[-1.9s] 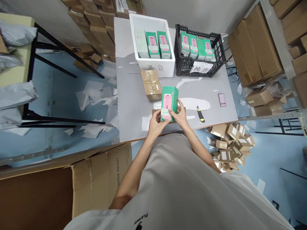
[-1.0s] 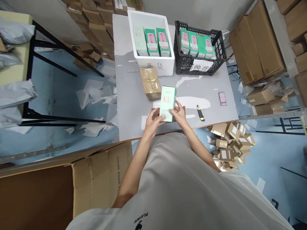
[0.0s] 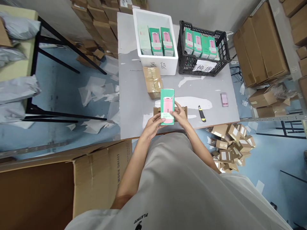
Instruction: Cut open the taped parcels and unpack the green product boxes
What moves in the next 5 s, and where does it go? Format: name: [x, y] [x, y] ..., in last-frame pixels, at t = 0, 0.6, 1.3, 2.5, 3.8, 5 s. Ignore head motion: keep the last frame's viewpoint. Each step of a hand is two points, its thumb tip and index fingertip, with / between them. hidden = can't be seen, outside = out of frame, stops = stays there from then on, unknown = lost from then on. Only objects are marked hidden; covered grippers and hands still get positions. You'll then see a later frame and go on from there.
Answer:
green product box: [167, 107] [168, 105] [167, 108] [170, 108] [199, 99] [218, 48]
left hand: [166, 118]/[163, 113] [172, 120]/[161, 108] [161, 120]/[161, 112] [161, 105]/[161, 106] [198, 101]/[189, 105] [218, 74]/[215, 72]
right hand: [168, 110]/[171, 99] [166, 107]/[174, 96] [171, 102]/[175, 92] [167, 119]/[168, 112] [201, 94]/[198, 92] [217, 49]/[216, 50]

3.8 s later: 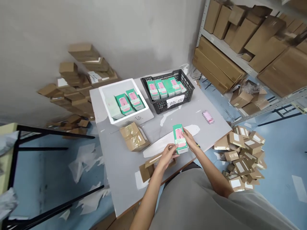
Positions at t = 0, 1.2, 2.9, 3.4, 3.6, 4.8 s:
green product box: [180, 139] [180, 82] [181, 79] stops
opened cardboard box: [154, 166] [154, 166] [155, 168] [160, 162] [162, 160] [171, 163]
white paper slip: [140, 181] hidden [137, 172] hidden hidden hidden
left hand: [179, 144]/[175, 147] [189, 105]/[186, 103] [141, 175]/[138, 172] [159, 166]/[162, 160] [164, 163]/[166, 157] [163, 167]/[160, 166]
right hand: [180, 132]/[179, 127] [181, 82]/[180, 82] [178, 153]/[180, 151] [175, 160]/[167, 147] [175, 160]/[167, 147] [183, 165]/[184, 160]

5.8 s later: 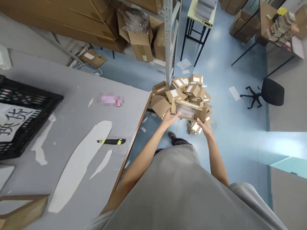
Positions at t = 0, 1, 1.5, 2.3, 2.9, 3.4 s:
right hand: [197, 118]/[196, 115] [133, 138]/[134, 135] outside outside outside outside

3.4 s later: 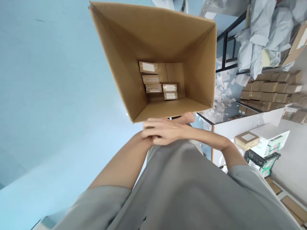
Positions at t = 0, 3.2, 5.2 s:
taped parcel with white label: [169, 88] [177, 74] [228, 141]
taped parcel with white label: [170, 96] [175, 93] [227, 151]
left hand: [194, 119]/[194, 121] [168, 86]/[163, 77] [225, 155]/[224, 153]
right hand: [150, 134]/[141, 142] [183, 92]/[186, 84] [231, 141]/[231, 138]

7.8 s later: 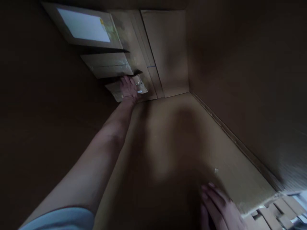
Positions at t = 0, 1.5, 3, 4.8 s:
taped parcel with white label: [263, 178] [263, 178] [264, 186] [250, 174]
taped parcel with white label: [261, 195] [261, 195] [270, 207] [245, 179]
brown taped parcel: [126, 88] outside [265, 215] [239, 182]
left hand: [142, 91]/[131, 77] outside [260, 199]/[263, 191] [247, 187]/[248, 172]
right hand: [200, 202]/[194, 195] outside/[267, 224] [270, 214]/[267, 202] [237, 192]/[234, 183]

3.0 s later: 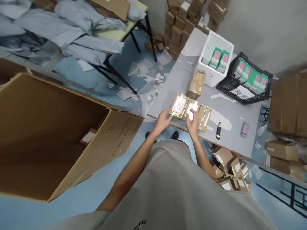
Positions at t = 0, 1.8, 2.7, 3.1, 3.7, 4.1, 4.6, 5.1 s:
brown taped parcel: [196, 84] [196, 84] [184, 78] [179, 98] [180, 101] [183, 85] [181, 76] [180, 78]
taped parcel with white label: [179, 105] [185, 109] [187, 110] [187, 110] [188, 109] [190, 93] [188, 86] [189, 85]
taped parcel with white label: [192, 109] [199, 114] [199, 114] [199, 114] [200, 114] [202, 97] [199, 91] [199, 91]
brown taped parcel: [204, 118] [208, 120] [209, 121] [210, 121] [212, 120] [215, 100] [211, 94] [211, 95]
left hand: [171, 115]/[171, 110] [185, 118]/[180, 110] [182, 89]/[175, 74] [179, 111]/[169, 97] [177, 107]/[172, 103] [180, 92]/[175, 89] [181, 85]/[169, 78] [181, 88]/[171, 79]
right hand: [187, 114]/[188, 110] [209, 128]/[210, 126] [210, 129]/[210, 126] [211, 129]/[210, 127] [208, 127]/[207, 126] [212, 108]/[211, 107] [209, 100]/[208, 101] [209, 102]/[210, 103]

